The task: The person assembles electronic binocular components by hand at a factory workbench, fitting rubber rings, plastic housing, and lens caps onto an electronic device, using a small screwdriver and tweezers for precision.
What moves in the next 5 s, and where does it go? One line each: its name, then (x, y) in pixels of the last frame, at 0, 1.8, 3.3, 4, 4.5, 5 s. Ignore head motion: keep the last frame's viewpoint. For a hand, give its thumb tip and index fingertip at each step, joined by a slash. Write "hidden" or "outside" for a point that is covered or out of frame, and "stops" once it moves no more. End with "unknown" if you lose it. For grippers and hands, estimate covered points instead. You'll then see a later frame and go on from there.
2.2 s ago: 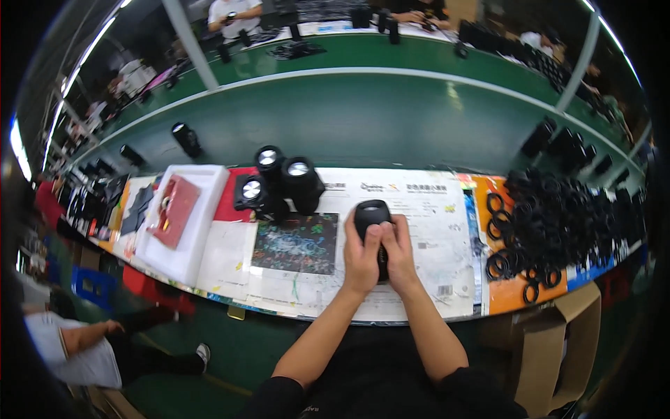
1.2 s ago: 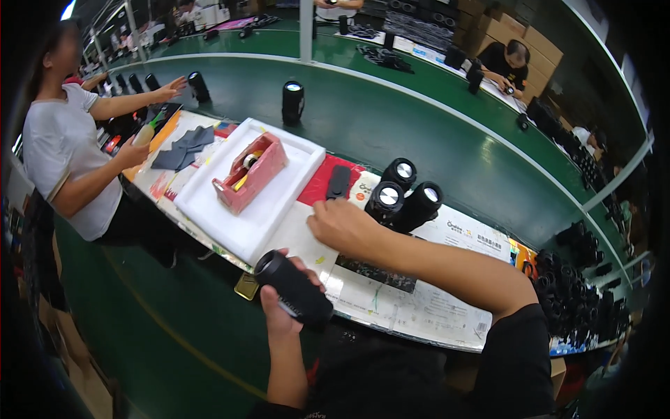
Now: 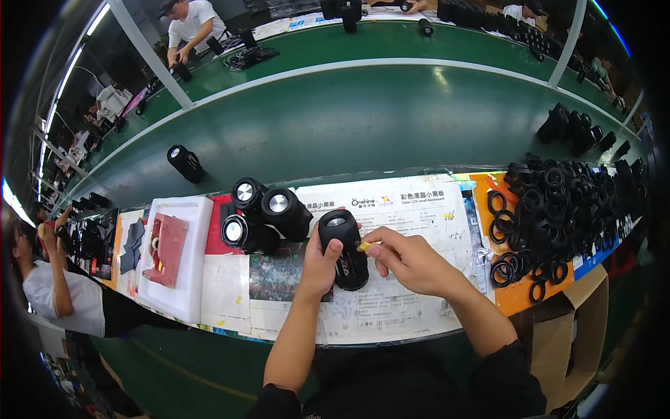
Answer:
black end cap ring: (336, 221) (354, 229) (347, 231) (340, 228) (342, 232) (344, 234)
left hand: (338, 240)/(341, 211) (370, 251)/(344, 212) (363, 249)/(336, 217) (345, 245)/(333, 222) (347, 252)/(333, 223) (356, 257)/(331, 220)
right hand: (373, 249)/(367, 252) (385, 250)/(381, 254) (379, 242)/(378, 248) (366, 248)/(365, 256) (370, 246)/(366, 251) (368, 242)/(364, 257)

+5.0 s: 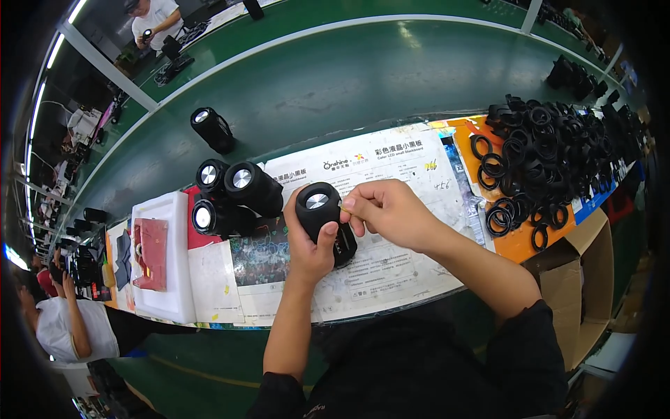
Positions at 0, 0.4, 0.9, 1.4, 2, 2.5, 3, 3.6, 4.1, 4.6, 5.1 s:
black cylindrical speaker: (327, 223) (333, 227) (350, 205) (348, 214) (340, 218) (340, 217) (346, 218) (308, 230) stops
yellow pry tool: (343, 206) (373, 189) (407, 169) stops
black end cap ring: (317, 199) (316, 197) (313, 186) (301, 170) (301, 170) (301, 170) (301, 170) (304, 173) (318, 185) (289, 189) (289, 189)
left hand: (335, 222)/(304, 187) (333, 215)/(313, 183) (319, 191)/(328, 175) (361, 225)/(343, 174) (335, 221)/(340, 183) (329, 226)/(336, 180) (350, 220)/(345, 187) (315, 225)/(314, 196) (303, 231)/(302, 191) (289, 231)/(291, 186) (283, 243)/(291, 191)
right hand: (344, 203)/(343, 220) (393, 155)/(385, 163) (346, 247)/(361, 183) (355, 257)/(360, 190) (351, 264)/(353, 208) (349, 257)/(356, 202) (355, 253)/(362, 202) (312, 189)/(303, 155) (350, 201)/(342, 164) (335, 262)/(338, 205) (333, 268)/(332, 217)

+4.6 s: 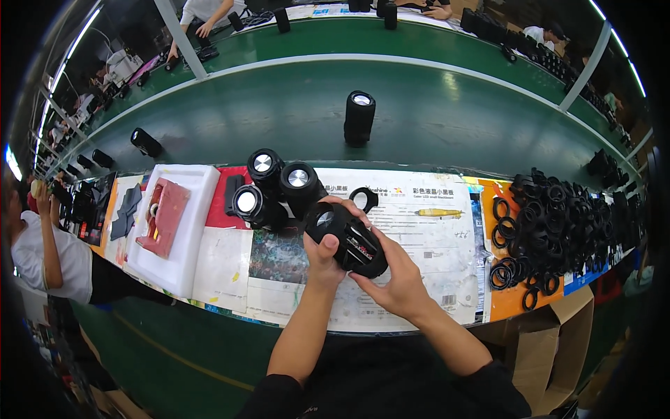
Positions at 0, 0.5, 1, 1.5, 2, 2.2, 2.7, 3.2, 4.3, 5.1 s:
black cylindrical speaker: (347, 240) (345, 242) (325, 243) (353, 242) (359, 243) (360, 245) (361, 245) (361, 252) (379, 251) (385, 304)
black end cap ring: (363, 200) (363, 200) (363, 200) (373, 200) (377, 200) (352, 223) (343, 230) (350, 244) (376, 233) (404, 286)
left hand: (333, 239)/(338, 199) (326, 249)/(339, 203) (333, 249)/(331, 209) (351, 245)/(365, 209) (346, 240)/(365, 212) (348, 240)/(368, 213) (354, 241)/(369, 210) (379, 260)/(372, 218) (364, 234)/(381, 199) (390, 306)/(399, 278)
right hand: (355, 278)/(374, 227) (355, 283)/(366, 236) (380, 194)/(380, 184) (386, 215)/(385, 199) (393, 199)/(388, 195) (380, 213)/(373, 209) (384, 232)/(367, 223) (387, 251)/(353, 234) (416, 244)/(386, 251) (433, 276)/(426, 265)

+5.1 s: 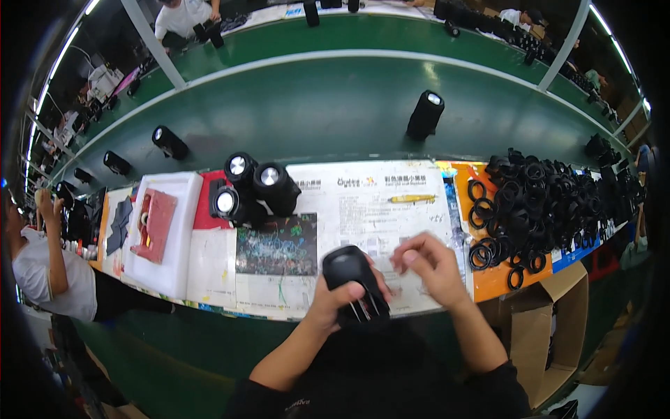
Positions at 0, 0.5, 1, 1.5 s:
black cylindrical speaker: (356, 288) (380, 344) (363, 301) (354, 109)
black end cap ring: (343, 262) (380, 322) (358, 288) (366, 98)
left hand: (360, 288)/(369, 262) (398, 353)/(403, 333) (377, 319)/(381, 272) (369, 209)/(368, 194)
right hand: (404, 258)/(397, 249) (397, 343)/(361, 305) (394, 309)/(367, 303) (351, 111)/(356, 86)

